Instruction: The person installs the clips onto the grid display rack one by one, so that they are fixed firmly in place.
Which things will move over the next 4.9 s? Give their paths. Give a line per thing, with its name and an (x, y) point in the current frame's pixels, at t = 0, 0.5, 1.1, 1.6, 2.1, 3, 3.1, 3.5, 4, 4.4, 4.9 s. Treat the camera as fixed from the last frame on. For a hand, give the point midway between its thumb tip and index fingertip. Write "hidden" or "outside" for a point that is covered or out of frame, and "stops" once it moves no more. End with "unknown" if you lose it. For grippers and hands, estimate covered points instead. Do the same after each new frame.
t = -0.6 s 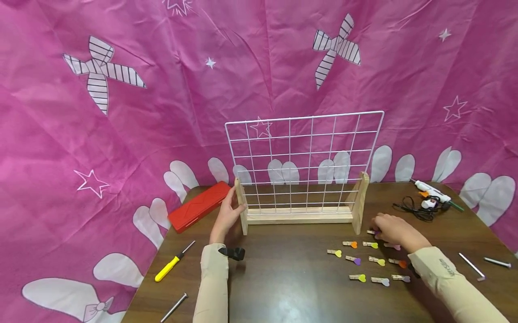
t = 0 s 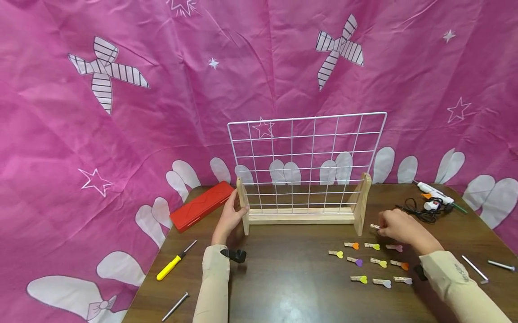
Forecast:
wooden clip with purple heart: (376, 227) (386, 213) (386, 183) (356, 154) (323, 127) (259, 107) (251, 108) (235, 112) (230, 119) stops
right hand: (379, 231) (389, 216) (384, 180) (359, 151) (323, 122) (258, 102) (251, 102) (233, 108) (231, 116) (230, 115) (253, 115)

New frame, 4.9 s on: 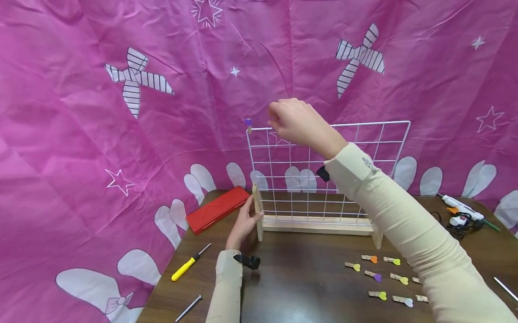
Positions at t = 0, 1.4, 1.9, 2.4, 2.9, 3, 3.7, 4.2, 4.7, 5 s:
wooden clip with yellow heart: (353, 266) (353, 266) (353, 266) (353, 266) (349, 265) (347, 263) (327, 220) (311, 185) (290, 143) (277, 124)
right hand: (272, 121) (343, 218) (354, 260) (357, 265) (354, 265) (351, 264) (328, 220) (314, 184) (294, 135) (278, 116)

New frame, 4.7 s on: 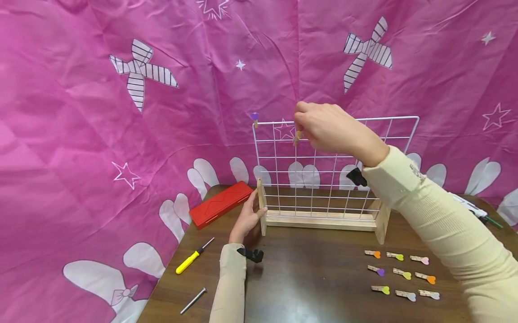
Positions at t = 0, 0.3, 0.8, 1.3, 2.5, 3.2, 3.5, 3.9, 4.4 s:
wooden clip with yellow heart: (297, 138) (284, 119) (267, 118) stops
right hand: (302, 131) (286, 111) (269, 108) (271, 113) (340, 184) (371, 239) (374, 255) (375, 255) (368, 249)

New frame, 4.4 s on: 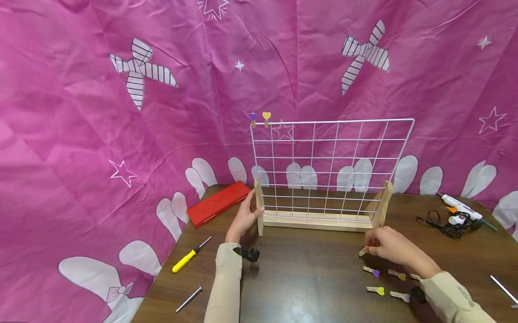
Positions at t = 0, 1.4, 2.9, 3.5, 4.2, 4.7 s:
wooden clip with orange heart: (364, 251) (306, 137) (281, 118) stops
right hand: (364, 250) (310, 132) (285, 113) (317, 127) (359, 194) (383, 235)

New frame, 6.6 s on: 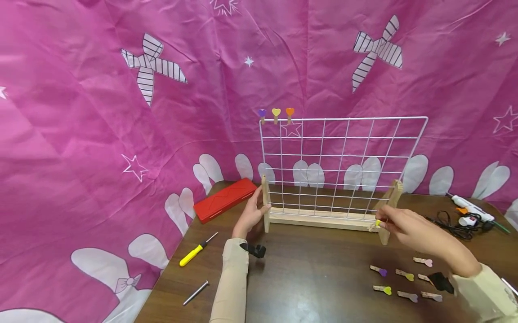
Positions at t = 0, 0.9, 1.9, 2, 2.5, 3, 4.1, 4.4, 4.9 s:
wooden clip with yellow-green heart: (376, 225) (329, 124) (304, 116) stops
right hand: (379, 223) (338, 119) (309, 112) (309, 111) (310, 110) (334, 134) (410, 238) (425, 254) (426, 263)

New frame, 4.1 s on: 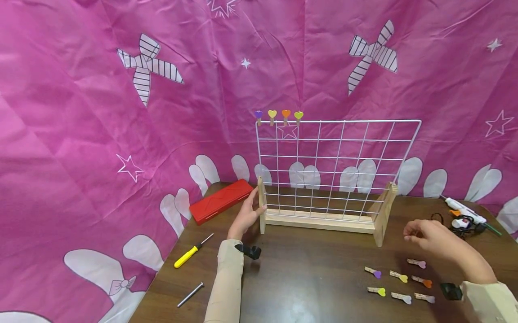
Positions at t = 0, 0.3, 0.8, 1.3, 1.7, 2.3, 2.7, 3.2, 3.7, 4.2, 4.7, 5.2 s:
wooden clip with pink heart: (418, 263) (418, 263) (417, 263) (417, 261) (405, 250) (385, 206) (362, 174) (332, 130) (313, 115) stops
right hand: (404, 240) (420, 256) (420, 265) (421, 264) (406, 250) (386, 207) (364, 171) (335, 126) (319, 109) (316, 113) (331, 123) (354, 173)

